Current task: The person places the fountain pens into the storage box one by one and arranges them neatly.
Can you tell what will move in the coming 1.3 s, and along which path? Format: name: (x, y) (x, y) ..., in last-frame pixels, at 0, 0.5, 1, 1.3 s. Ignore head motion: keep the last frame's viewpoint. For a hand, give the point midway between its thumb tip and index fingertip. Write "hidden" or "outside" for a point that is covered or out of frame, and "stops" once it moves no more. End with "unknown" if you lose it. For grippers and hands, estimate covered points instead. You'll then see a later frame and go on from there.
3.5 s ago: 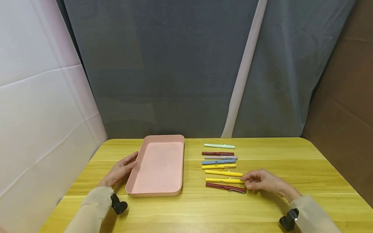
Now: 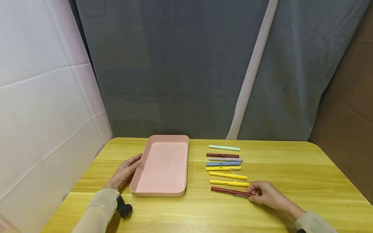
dark red fountain pen: (231, 192) (229, 188) (221, 181) (212, 173)
right hand: (238, 195) (236, 193) (228, 186) (219, 180)

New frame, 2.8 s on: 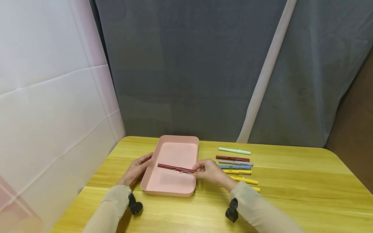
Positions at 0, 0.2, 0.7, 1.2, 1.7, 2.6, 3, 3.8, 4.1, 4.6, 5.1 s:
dark red fountain pen: (177, 168) (175, 170) (171, 175) (169, 178) (167, 181) (165, 185) stops
right hand: (185, 173) (183, 174) (179, 177) (176, 179) (175, 180) (175, 185) (175, 186) (174, 186) (174, 187) (174, 188) (172, 185)

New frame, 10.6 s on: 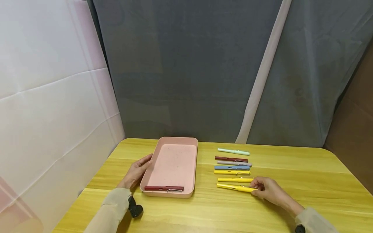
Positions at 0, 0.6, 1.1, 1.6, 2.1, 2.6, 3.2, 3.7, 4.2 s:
yellow fountain pen: (237, 188) (232, 183) (227, 176) (223, 178) (222, 180) (223, 173) (222, 173) (218, 173) (212, 170)
right hand: (241, 190) (237, 187) (232, 182) (229, 179) (228, 177) (229, 174) (228, 175) (224, 178) (217, 177)

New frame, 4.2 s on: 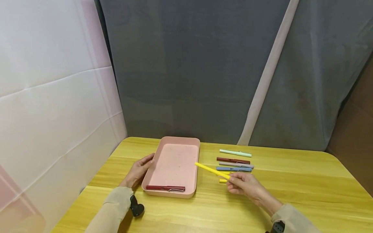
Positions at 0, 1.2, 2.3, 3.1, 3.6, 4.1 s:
yellow fountain pen: (214, 171) (191, 166) (172, 170) (170, 177) (170, 178) (169, 180)
right hand: (219, 178) (198, 170) (179, 170) (176, 174) (175, 177) (174, 178)

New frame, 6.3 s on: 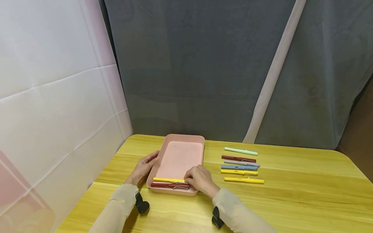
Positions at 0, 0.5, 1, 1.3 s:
right hand: (177, 180) (177, 176) (185, 167) (192, 164)

